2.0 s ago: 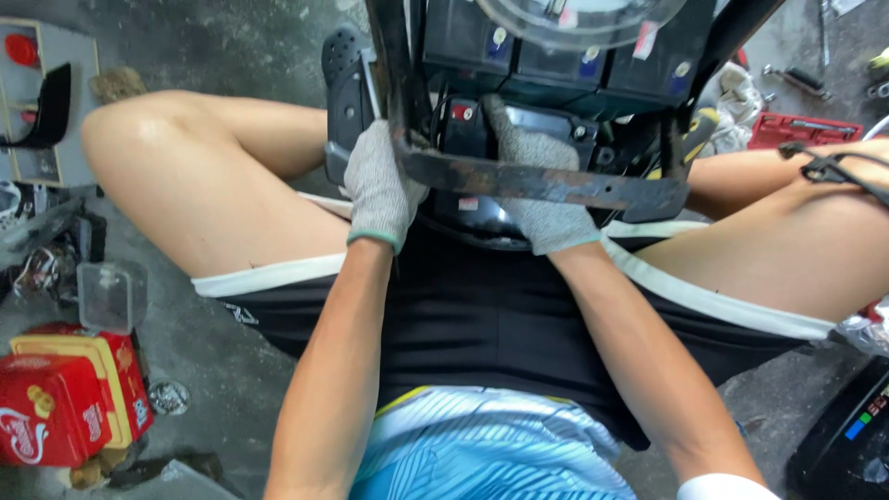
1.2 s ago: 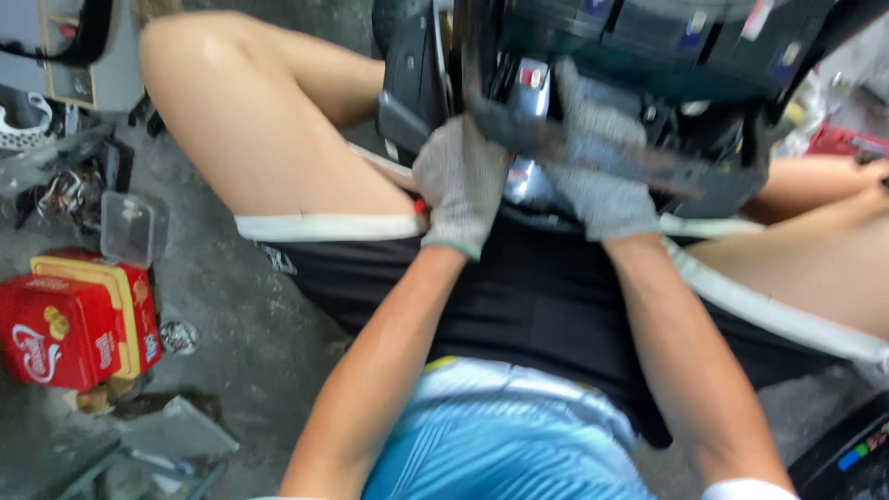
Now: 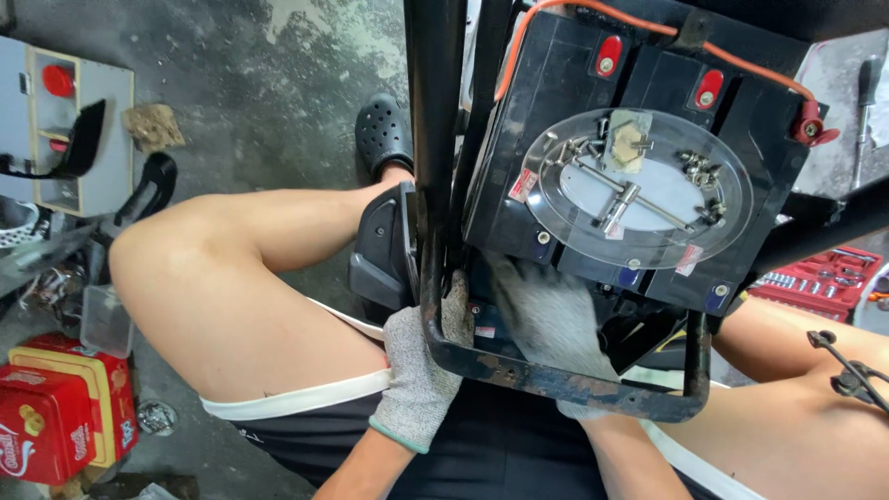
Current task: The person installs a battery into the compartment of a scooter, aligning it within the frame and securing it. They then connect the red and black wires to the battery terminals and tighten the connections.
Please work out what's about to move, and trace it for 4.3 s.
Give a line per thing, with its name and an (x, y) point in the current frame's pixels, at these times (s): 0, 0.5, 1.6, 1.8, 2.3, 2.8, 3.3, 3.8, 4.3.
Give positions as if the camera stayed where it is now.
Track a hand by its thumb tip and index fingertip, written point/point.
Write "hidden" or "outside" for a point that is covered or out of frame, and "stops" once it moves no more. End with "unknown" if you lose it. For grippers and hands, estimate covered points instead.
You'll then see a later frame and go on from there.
black cable with red terminal caps: (390, 364) (391, 359) (411, 379) (413, 383) (411, 390) (416, 385) (412, 394) hidden hidden
left hand: (465, 311)/(464, 272) (466, 300)/(464, 287) (454, 291)/(439, 273) (448, 287)/(434, 275) (439, 273)/(423, 268) (447, 284)/(436, 278) (440, 279)/(431, 282) (454, 288)/(444, 278) (459, 293)/(446, 277)
right hand: (505, 288)/(502, 247) (499, 275)/(476, 237) (480, 329)/(522, 249) (477, 332)/(521, 254) (482, 311)/(507, 269) (475, 322)/(502, 279) (475, 322)/(494, 278) (472, 323)/(511, 257) (471, 321)/(507, 257)

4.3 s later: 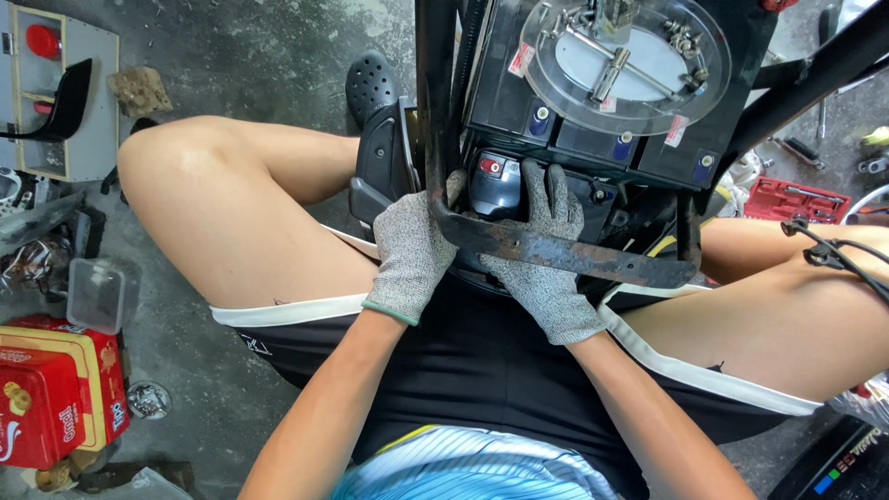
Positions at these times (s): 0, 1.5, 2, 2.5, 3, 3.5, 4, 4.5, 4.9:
black cable with red terminal caps: hidden hidden (469, 221) (473, 218) (421, 285) (413, 289) (410, 290) (398, 282) (394, 281)
left hand: (462, 211)/(450, 199) (456, 217)/(438, 208) (461, 211)/(441, 209) (447, 229)/(435, 229) (450, 209)/(436, 206) (354, 138)/(351, 123) (598, 54)/(600, 8) (679, 46)/(680, 33) (632, 69)/(662, 45)
right hand: (473, 246)/(505, 181) (470, 237)/(492, 210) (471, 240)/(491, 212) (475, 239)/(492, 205) (475, 239)/(490, 213) (471, 238)/(486, 215) (469, 241)/(485, 213) (462, 236)/(484, 209) (466, 235)/(489, 205)

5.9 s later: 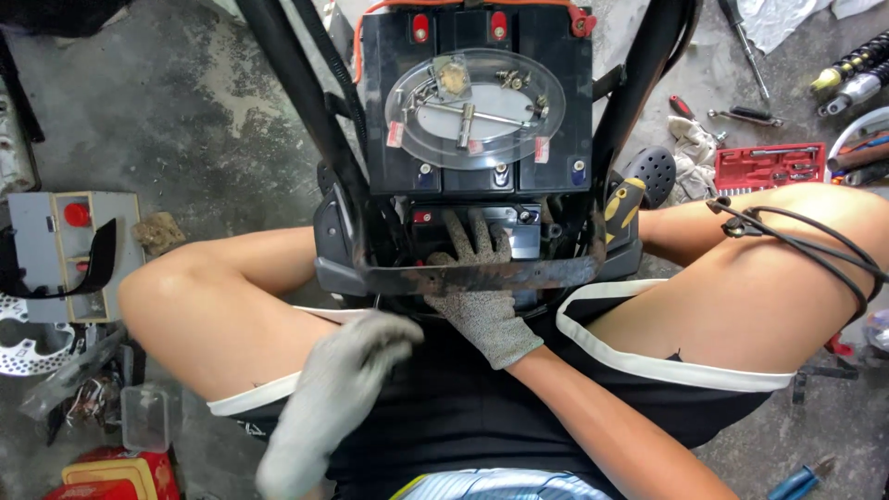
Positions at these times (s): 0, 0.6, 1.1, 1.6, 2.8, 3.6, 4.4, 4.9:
black cable with red terminal caps: (378, 306) (390, 356) (389, 358) (387, 358) (389, 361) hidden hidden hidden
left hand: (405, 350)/(412, 331) (414, 275)/(419, 263) (412, 274)/(421, 261) (416, 273)/(421, 262) (422, 285)/(415, 274) (401, 303)/(404, 288) (416, 292)/(412, 282) (413, 285)/(411, 279)
right hand: (427, 290)/(437, 265) (436, 294)/(443, 266) (437, 290)/(441, 267) (440, 289)/(441, 268) (432, 292)/(444, 249) (434, 289)/(442, 258) (432, 287)/(443, 242) (431, 286)/(442, 247)

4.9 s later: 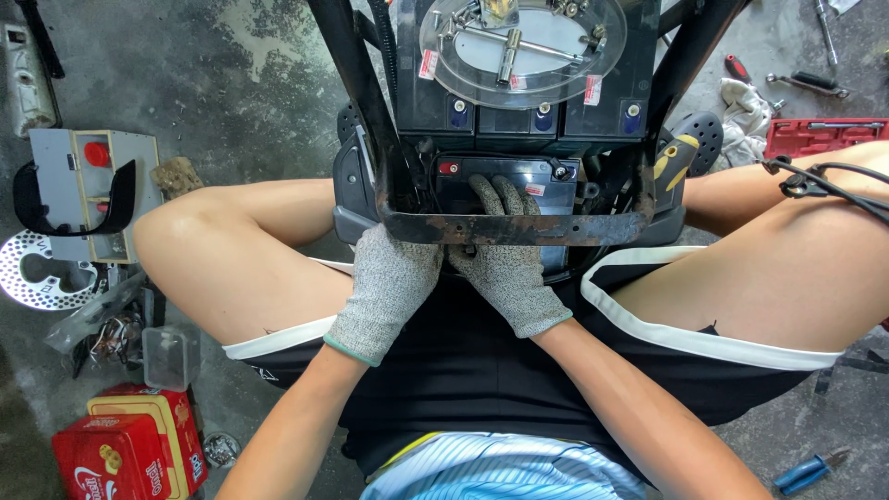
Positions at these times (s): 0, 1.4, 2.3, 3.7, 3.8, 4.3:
left hand: (433, 242)/(430, 236) (434, 233)/(431, 238) (429, 251)/(431, 230) (431, 272)/(434, 250) stops
right hand: (452, 244)/(464, 202) (445, 235)/(449, 222) (454, 242)/(455, 229) (471, 285)/(468, 269) (458, 270)/(458, 247) (526, 176)/(557, 162)

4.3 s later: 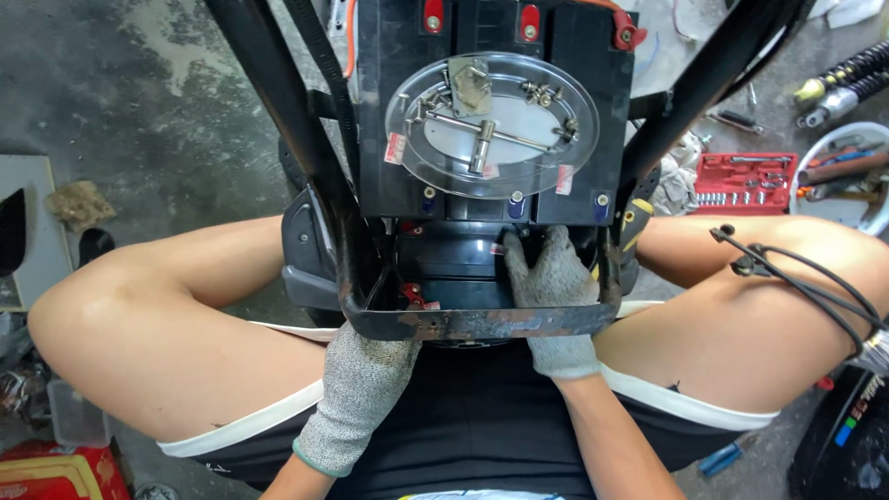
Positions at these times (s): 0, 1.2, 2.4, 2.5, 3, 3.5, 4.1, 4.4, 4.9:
black cable with red terminal caps: (414, 294) (398, 301) (434, 296) (433, 295) (433, 300) (437, 303) (441, 306) (443, 304) (435, 292)
right hand: (507, 245)/(537, 230) (491, 293)/(509, 243) (531, 248)/(550, 223) (530, 244)/(547, 223) (528, 296)/(533, 283) (540, 270)/(549, 242) (541, 274)/(552, 251) (556, 266)/(555, 240) (545, 284)/(564, 246)

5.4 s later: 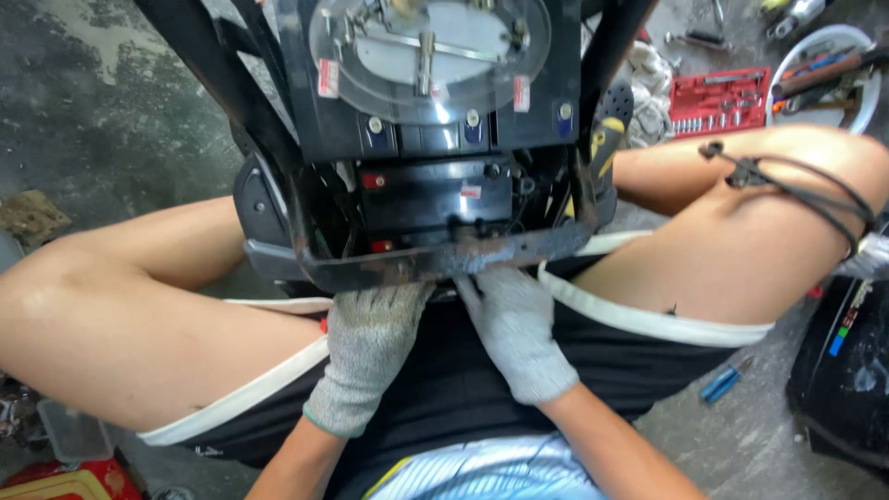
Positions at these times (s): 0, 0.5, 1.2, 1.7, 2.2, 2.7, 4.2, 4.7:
left hand: (419, 294)/(421, 271) (416, 287)/(413, 273) (373, 268)/(358, 257) (375, 279)/(359, 265) (387, 281)/(371, 264) (398, 288)/(394, 272) (399, 274)/(394, 260) (400, 275)/(397, 261)
right hand: (462, 277)/(476, 270) (441, 262)/(450, 249) (433, 252)/(434, 236) (433, 247)/(430, 223) (433, 246)/(431, 228) (426, 249)/(426, 234) (517, 227)/(513, 209) (527, 232)/(516, 218)

